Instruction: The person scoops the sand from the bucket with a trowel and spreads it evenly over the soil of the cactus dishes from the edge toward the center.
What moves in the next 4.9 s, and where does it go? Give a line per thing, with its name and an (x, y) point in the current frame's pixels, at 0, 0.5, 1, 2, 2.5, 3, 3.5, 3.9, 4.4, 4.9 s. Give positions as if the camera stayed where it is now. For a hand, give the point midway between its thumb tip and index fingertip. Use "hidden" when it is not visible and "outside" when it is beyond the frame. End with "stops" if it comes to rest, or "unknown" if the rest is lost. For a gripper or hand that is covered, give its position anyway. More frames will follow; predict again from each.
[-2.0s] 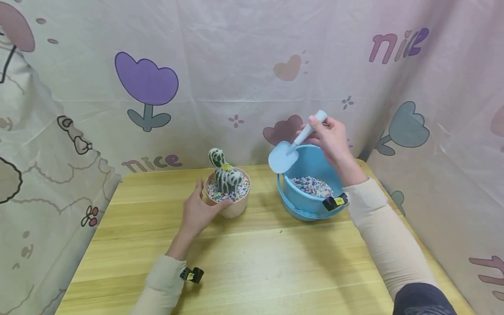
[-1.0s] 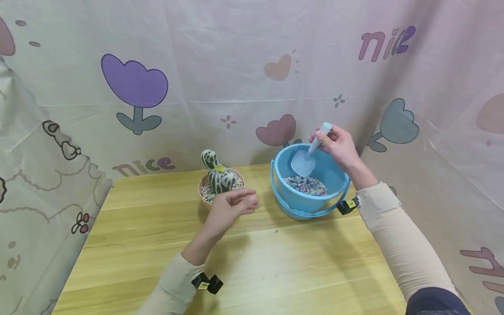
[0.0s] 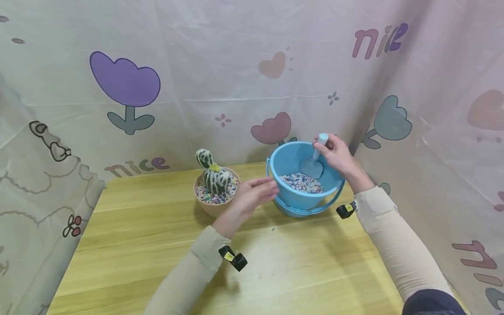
light blue plastic trowel: (315, 160) (315, 164) (315, 167) (311, 175) (306, 175) (304, 172) (305, 169) (307, 166) (307, 163) (307, 160)
right hand: (312, 141) (313, 145) (313, 147) (308, 153) (306, 153) (308, 149) (311, 145) (318, 141) (321, 139) (322, 137)

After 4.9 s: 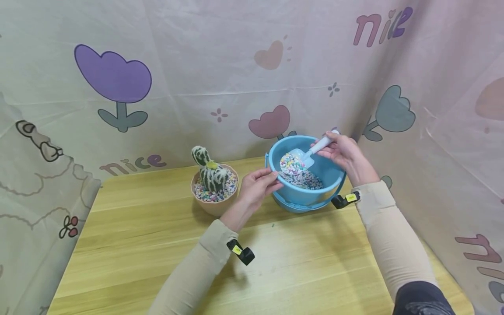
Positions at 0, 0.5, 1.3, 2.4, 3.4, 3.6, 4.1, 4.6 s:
light blue plastic trowel: (306, 155) (303, 154) (281, 153) (264, 155) (260, 156) (258, 157) (254, 158) (251, 159)
left hand: (273, 173) (265, 176) (230, 156) (178, 173) (195, 187) (195, 188) stops
right hand: (322, 131) (319, 130) (297, 128) (277, 128) (272, 130) (272, 130) (266, 131) (263, 133)

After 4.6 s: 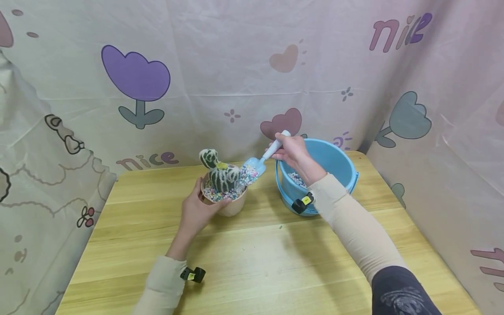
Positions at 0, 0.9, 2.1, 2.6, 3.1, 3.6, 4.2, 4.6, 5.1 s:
right hand: (274, 134) (271, 136) (271, 137) (269, 137) (269, 137) (268, 136) (266, 136) stops

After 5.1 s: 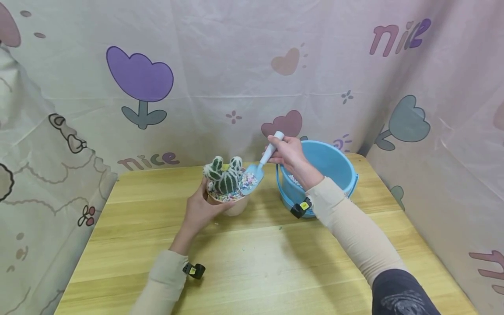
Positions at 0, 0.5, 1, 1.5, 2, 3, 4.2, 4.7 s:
light blue plastic trowel: (261, 164) (261, 165) (261, 166) (261, 165) (261, 166) (261, 165) (260, 164) (272, 157)
left hand: (215, 188) (216, 189) (216, 188) (219, 188) (220, 189) (225, 189) stops
right hand: (264, 137) (264, 137) (264, 138) (264, 137) (262, 137) (261, 136) (257, 133) (276, 126)

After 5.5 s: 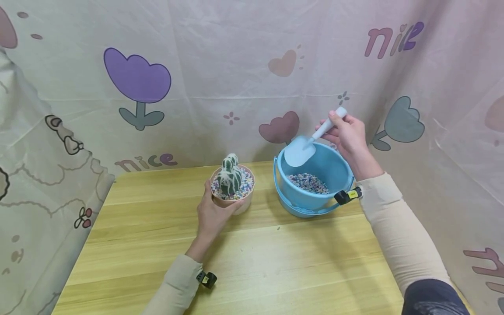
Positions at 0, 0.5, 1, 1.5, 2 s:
light blue plastic trowel: (311, 141) (307, 158) (304, 164) stops
right hand: (324, 113) (311, 134) (304, 143) (308, 141) (312, 139)

